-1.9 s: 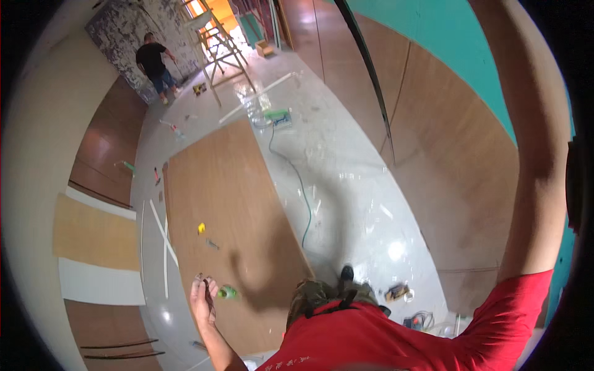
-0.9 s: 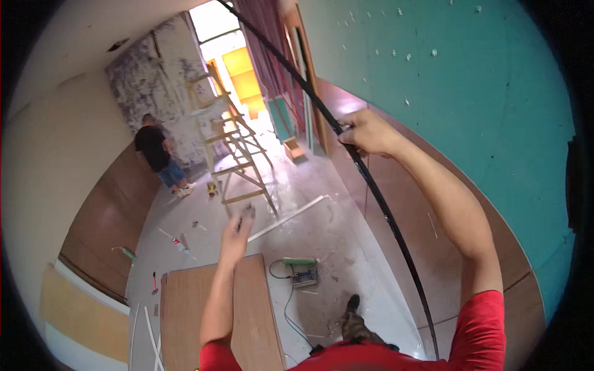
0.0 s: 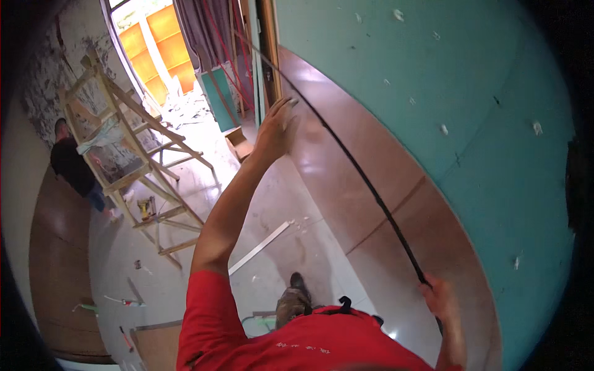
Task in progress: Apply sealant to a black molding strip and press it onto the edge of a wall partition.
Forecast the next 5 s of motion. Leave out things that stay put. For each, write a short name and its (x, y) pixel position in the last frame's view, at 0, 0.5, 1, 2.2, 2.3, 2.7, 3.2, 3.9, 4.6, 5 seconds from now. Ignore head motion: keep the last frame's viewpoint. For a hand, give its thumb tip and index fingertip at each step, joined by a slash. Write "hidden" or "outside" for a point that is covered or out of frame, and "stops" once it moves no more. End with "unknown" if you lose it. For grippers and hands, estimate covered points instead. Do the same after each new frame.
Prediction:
black molding strip: (365, 178) (352, 92) (350, 81) (348, 66) (348, 66) (353, 69) (354, 78) (348, 86) (343, 89) (343, 88)
left hand: (294, 119)/(292, 101) (301, 49)/(294, 43) (301, 50)/(293, 46) (298, 48)/(289, 46) (298, 48)/(290, 46) (299, 49)/(290, 47) (295, 53)/(291, 52) (293, 52)/(289, 55) stops
right hand: (424, 289)/(423, 282) (467, 234)/(469, 223) (493, 236)/(494, 242) (540, 228)/(541, 229) (541, 224)/(542, 224) (548, 234)/(548, 233) (529, 237)/(529, 240) (522, 259)/(523, 252) (510, 268)/(515, 257) (511, 263)/(516, 249)

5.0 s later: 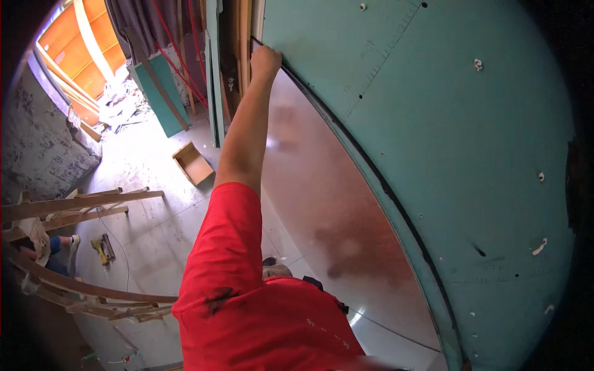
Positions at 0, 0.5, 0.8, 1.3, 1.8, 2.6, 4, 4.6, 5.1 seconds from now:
black molding strip: (387, 189) (387, 191) (386, 193) (387, 199) (405, 235) (409, 245) (346, 140) (332, 117) (356, 157)
left hand: (277, 53)/(269, 55) (276, 55)/(268, 52) (269, 58)/(266, 57) (271, 63)/(271, 60) (290, 84)/(293, 74) (344, 144)/(345, 142) (307, 105)/(315, 98) (259, 47)/(266, 43) (251, 43)/(256, 41)
right hand: (468, 370)/(475, 361) (460, 368)/(469, 358) (465, 356)/(473, 348) (465, 350)/(470, 346) (447, 366)/(453, 360) (443, 363)/(451, 357) (356, 187)/(369, 172) (277, 74)/(282, 60) (251, 66)/(264, 57)

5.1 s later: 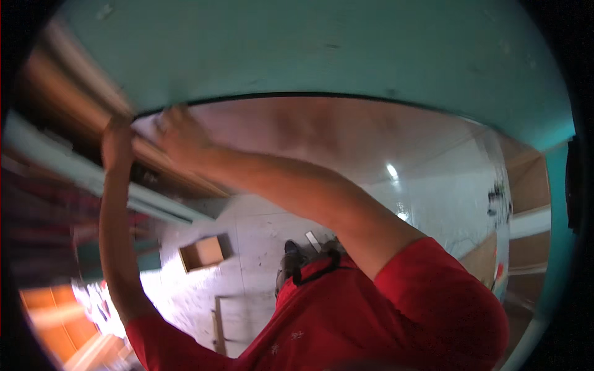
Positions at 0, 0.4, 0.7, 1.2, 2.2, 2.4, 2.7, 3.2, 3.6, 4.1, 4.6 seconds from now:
black molding strip: (325, 95) (410, 102) (452, 117) (457, 118) (482, 128) (488, 130) stops
left hand: (128, 128)/(130, 121) (190, 113)/(190, 95) (397, 117)/(410, 104) (391, 103)/(392, 102) (374, 103)/(370, 100) (435, 126)/(438, 120) (470, 130)/(475, 126) (471, 125)/(473, 124) (473, 123)/(474, 122) (449, 121)/(450, 116) (438, 117)/(436, 112)
right hand: (169, 140)/(167, 120) (432, 126)/(435, 114) (424, 122)/(425, 110) (428, 135)/(430, 123) (491, 137)/(494, 135) (491, 138)/(494, 134) (494, 142)/(496, 134) (493, 140)/(495, 131) (492, 136)/(493, 129) (474, 138)/(476, 127) (489, 141)/(490, 132)

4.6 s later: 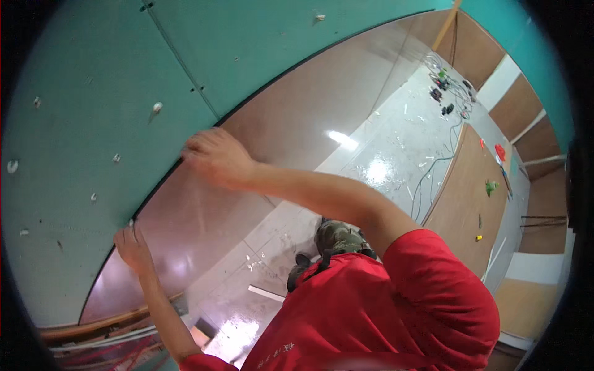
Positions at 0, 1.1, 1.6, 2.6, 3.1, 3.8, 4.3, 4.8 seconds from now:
black molding strip: (227, 117) (286, 76) (232, 110) (342, 38) (348, 39) (367, 29) (368, 28) (398, 17)
left hand: (135, 225)/(129, 226) (270, 95)/(270, 91) (228, 130)/(226, 120) (335, 57)/(333, 48) (341, 47)/(341, 45) (332, 49)/(330, 47) (342, 44)/(340, 41) (402, 20)/(403, 15)
right hand: (202, 161)/(193, 152) (325, 68)/(317, 60) (263, 121)/(247, 113) (367, 38)/(365, 31) (367, 39)/(363, 33) (393, 22)/(394, 18) (393, 25)/(391, 20) (414, 19)/(413, 13)

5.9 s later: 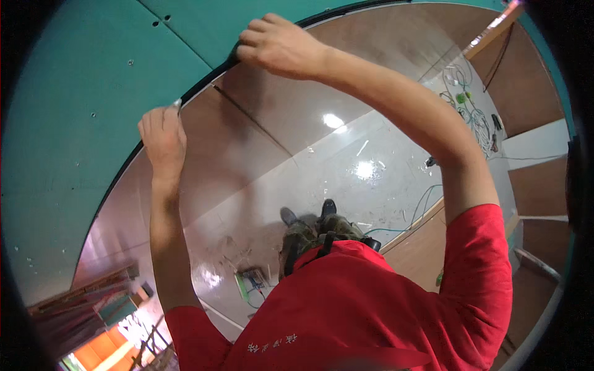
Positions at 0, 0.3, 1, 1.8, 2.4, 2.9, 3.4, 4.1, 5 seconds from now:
black molding strip: (139, 147) (137, 147) (185, 93) (193, 90) (194, 93) (157, 123) (143, 141) (158, 127) (206, 80)
left hand: (175, 113)/(176, 104) (175, 108)/(174, 98) (171, 107)/(174, 97) (179, 111)/(184, 99) (186, 108)/(184, 110) (211, 93)/(204, 88) (198, 100)/(192, 94) (218, 86)/(214, 80) (259, 59)/(261, 59)
right hand: (255, 56)/(254, 52) (258, 48)/(257, 45) (261, 45)/(260, 43) (270, 51)/(262, 49) (274, 51)/(266, 48) (263, 58)/(267, 56) (275, 58)/(267, 54) (360, 42)/(356, 23) (316, 43)/(317, 42)

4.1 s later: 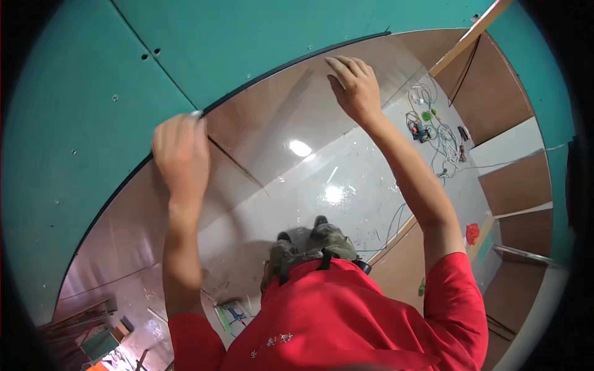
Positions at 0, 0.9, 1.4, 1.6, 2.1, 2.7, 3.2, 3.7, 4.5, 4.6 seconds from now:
black molding strip: (144, 161) (193, 115) (261, 75) (263, 77) (274, 70) (261, 74) (246, 82) (195, 116) (241, 82) (243, 81)
left hand: (203, 122)/(199, 116) (241, 95)/(243, 95) (233, 99)/(234, 93) (229, 102)/(228, 99) (230, 111)/(223, 95) (237, 108)/(230, 91) (240, 106)/(235, 88) (242, 106)/(233, 91) (233, 112)/(225, 93) (236, 109)/(228, 90)
right hand: (333, 77)/(331, 59) (294, 80)/(295, 78) (359, 52)/(355, 36) (354, 55)/(349, 42) (374, 54)/(381, 36) (378, 52)/(374, 35) outside outside outside (414, 26)/(406, 20)

